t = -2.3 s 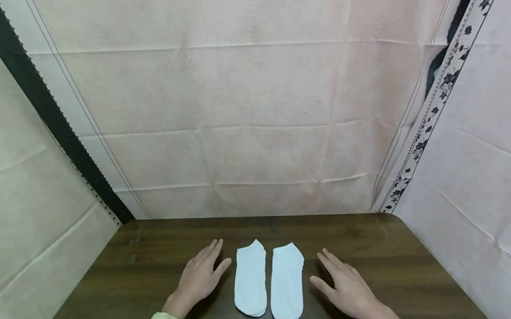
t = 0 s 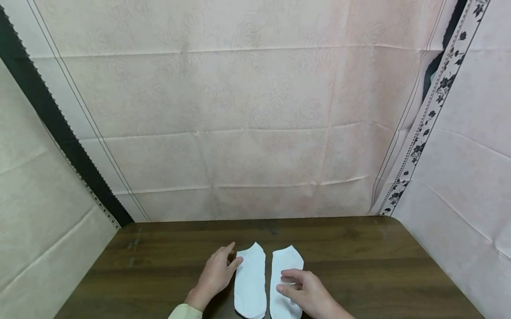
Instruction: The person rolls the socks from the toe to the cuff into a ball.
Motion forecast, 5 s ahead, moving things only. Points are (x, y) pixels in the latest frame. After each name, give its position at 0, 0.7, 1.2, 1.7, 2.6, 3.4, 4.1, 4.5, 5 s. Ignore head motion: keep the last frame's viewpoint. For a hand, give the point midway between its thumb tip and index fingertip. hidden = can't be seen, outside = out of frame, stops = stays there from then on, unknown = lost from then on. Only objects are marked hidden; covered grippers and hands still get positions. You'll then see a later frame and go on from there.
white ankle sock: (251, 282) (251, 282) (251, 282) (249, 284) (248, 285) (249, 286) (257, 283) (262, 282) (273, 282)
left hand: (237, 250) (238, 250) (240, 251) (240, 256) (239, 258) (242, 255) (248, 250) (253, 248) (263, 249)
right hand: (277, 281) (264, 286) (257, 293) (255, 303) (256, 308) (256, 307) (265, 303) (273, 301) (283, 301)

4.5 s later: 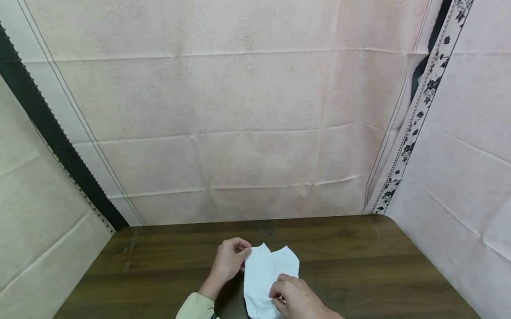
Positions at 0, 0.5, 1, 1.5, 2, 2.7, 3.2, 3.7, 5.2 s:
white ankle sock: (259, 282) (269, 282) (279, 282) (286, 279) stops
left hand: (250, 249) (260, 249) (269, 249) (276, 248) (275, 251) (277, 267) (278, 306) (279, 317) (279, 313)
right hand: (270, 300) (280, 300) (292, 297) (298, 292) (296, 295) (293, 297) (288, 312) stops

